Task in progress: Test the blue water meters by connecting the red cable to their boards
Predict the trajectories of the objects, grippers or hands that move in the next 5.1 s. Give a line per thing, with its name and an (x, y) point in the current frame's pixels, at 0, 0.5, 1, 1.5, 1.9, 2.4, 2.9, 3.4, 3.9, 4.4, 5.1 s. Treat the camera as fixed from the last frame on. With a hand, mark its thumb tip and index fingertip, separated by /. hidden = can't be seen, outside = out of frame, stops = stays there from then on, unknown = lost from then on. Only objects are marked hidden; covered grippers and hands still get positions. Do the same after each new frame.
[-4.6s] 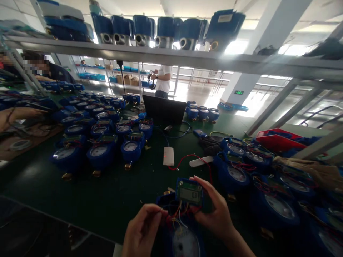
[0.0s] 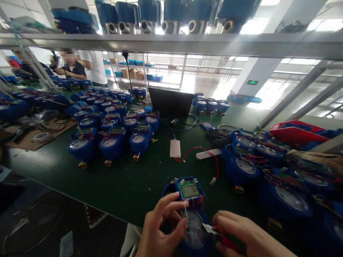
red-handled cutting pliers: (222, 237) (213, 235) (225, 229) (225, 212) stops
red test cable with connector: (203, 148) (203, 148) (203, 148) (203, 148) (202, 148) (197, 145) (202, 145) (197, 144) (194, 142) (192, 140) (189, 141)
left hand: (183, 221)/(178, 194) (174, 224)/(181, 201) (161, 216)/(169, 205) (186, 203)/(179, 179) (181, 206)/(181, 182) (184, 206)/(183, 182) (184, 205)/(184, 182) (185, 206)/(184, 182) (186, 206)/(185, 183) (186, 207)/(184, 182) (187, 209)/(185, 183)
right hand: (221, 238)/(219, 246) (218, 239)/(216, 246) (224, 231)/(233, 242) (219, 185)/(219, 185) (213, 177)/(215, 179) (205, 175)/(210, 178) (212, 191)/(208, 187) (210, 195)/(203, 190) (208, 194)/(202, 191) (206, 193)/(201, 191) (203, 194)/(201, 194)

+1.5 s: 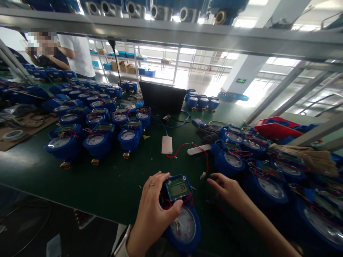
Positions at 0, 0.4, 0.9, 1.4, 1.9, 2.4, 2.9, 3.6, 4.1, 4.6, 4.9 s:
red test cable with connector: (195, 144) (191, 144) (183, 141) (168, 143) (159, 145) (156, 144) (156, 143) (151, 141) (160, 138) (169, 134) (174, 133)
right hand: (209, 179)/(209, 179) (204, 171)/(205, 173) (195, 170)/(201, 173) (202, 186)/(198, 182) (199, 190)/(193, 186) (198, 189)/(192, 187) (196, 189)/(192, 186) (193, 190)/(191, 189) unknown

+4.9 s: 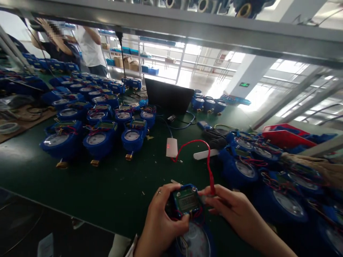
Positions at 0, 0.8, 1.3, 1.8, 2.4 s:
red test cable with connector: (202, 141) (200, 141) (199, 141) (196, 140) (195, 140)
right hand: (205, 195)/(200, 195) (204, 197)/(200, 199) (203, 198)/(200, 201) stops

